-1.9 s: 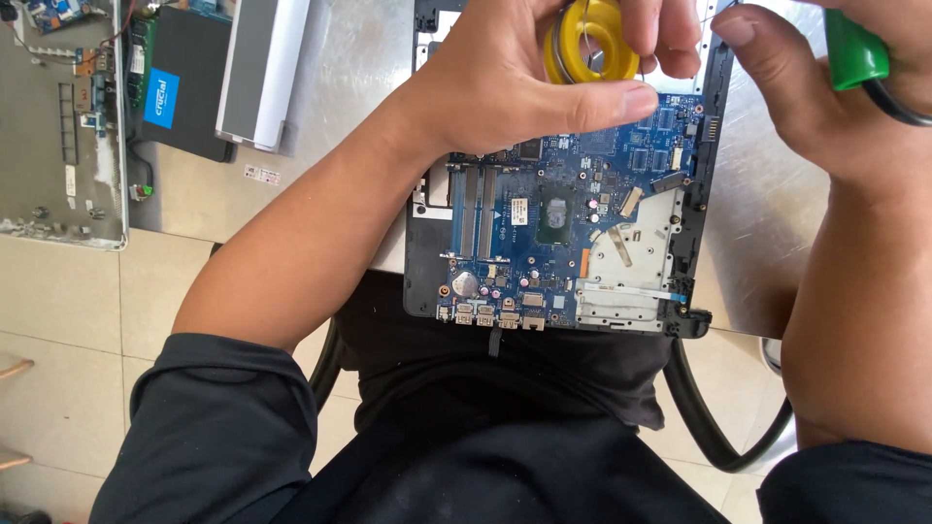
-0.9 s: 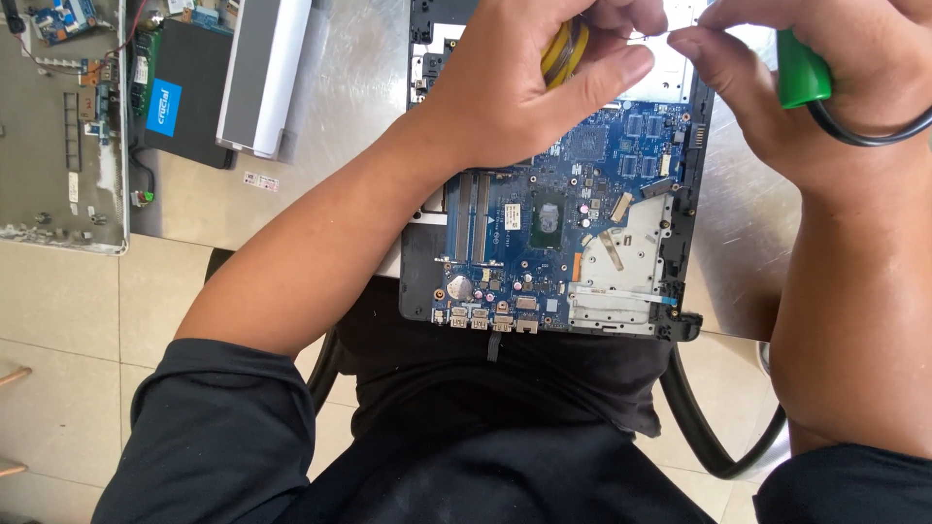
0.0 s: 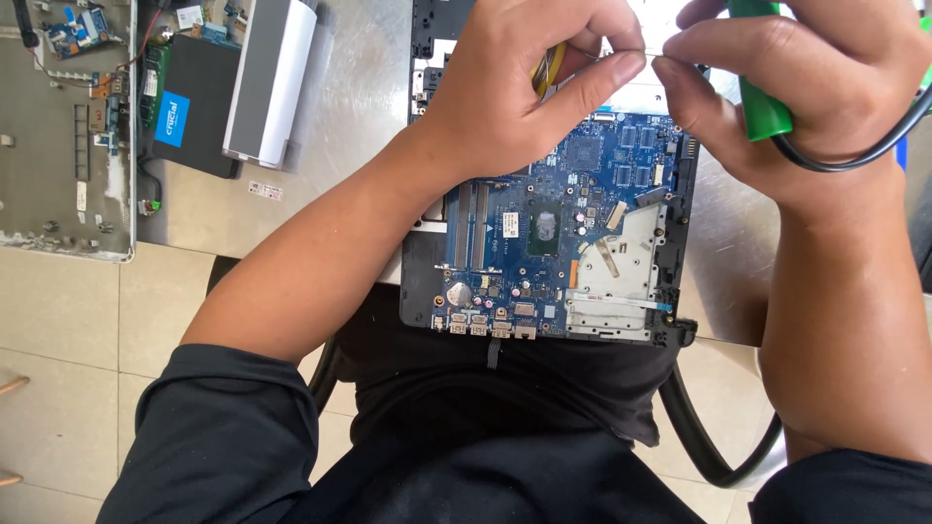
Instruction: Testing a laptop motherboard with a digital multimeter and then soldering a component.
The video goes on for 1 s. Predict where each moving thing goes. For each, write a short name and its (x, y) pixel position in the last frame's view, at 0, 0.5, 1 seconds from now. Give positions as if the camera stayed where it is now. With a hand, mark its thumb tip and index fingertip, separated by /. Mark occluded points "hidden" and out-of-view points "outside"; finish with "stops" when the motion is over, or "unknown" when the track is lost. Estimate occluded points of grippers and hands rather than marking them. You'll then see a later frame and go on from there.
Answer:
right hand: (662, 48)/(679, 49) (659, 62)/(679, 57) (662, 60)/(676, 68)

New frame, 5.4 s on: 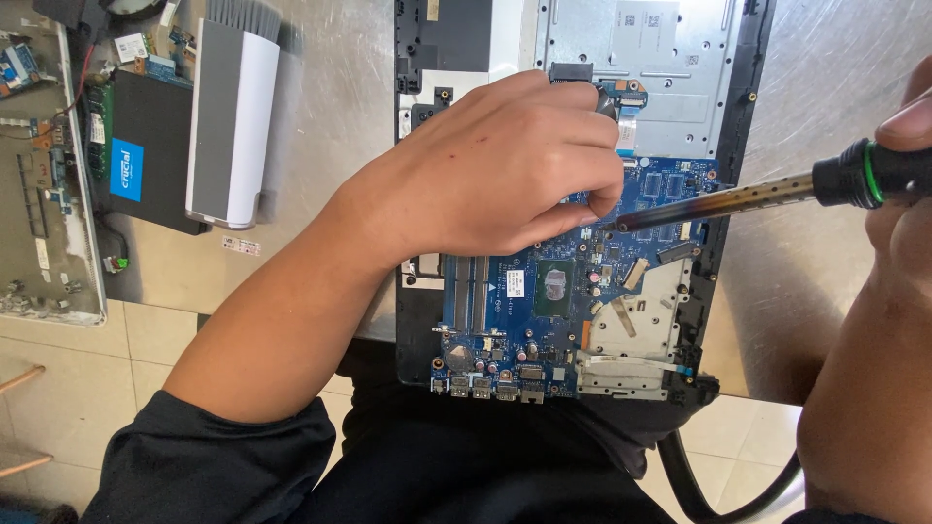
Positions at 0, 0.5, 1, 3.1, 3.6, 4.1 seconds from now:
green-handled soldering iron: (833, 182) (844, 180) (855, 178) (851, 184) hidden hidden
left hand: (595, 210)/(587, 210) (594, 212)/(586, 211) (592, 215)/(587, 214) (585, 227)/(574, 222) (587, 215)/(577, 214) (528, 126)/(562, 117)

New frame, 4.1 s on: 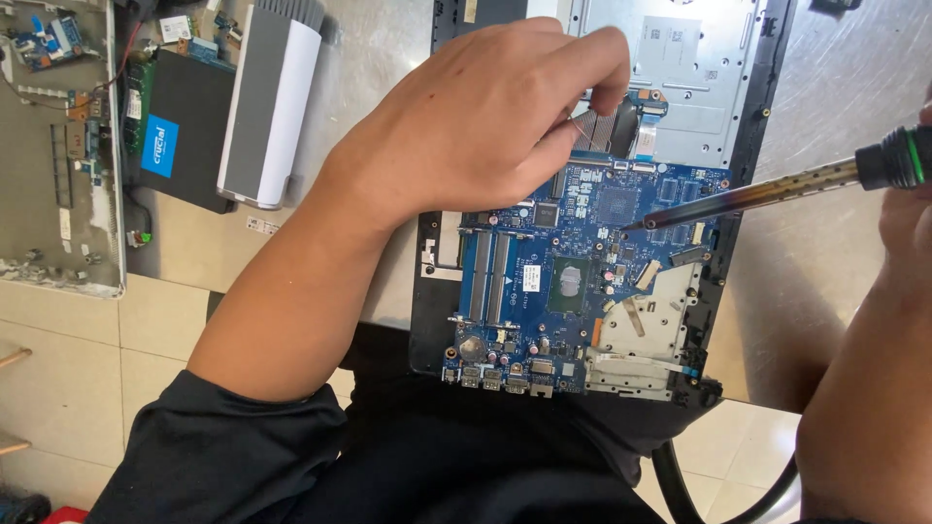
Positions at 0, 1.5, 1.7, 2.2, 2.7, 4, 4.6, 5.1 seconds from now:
left hand: (561, 120)/(597, 112) (565, 100)/(605, 75) (566, 100)/(605, 76) (571, 103)/(608, 79) stops

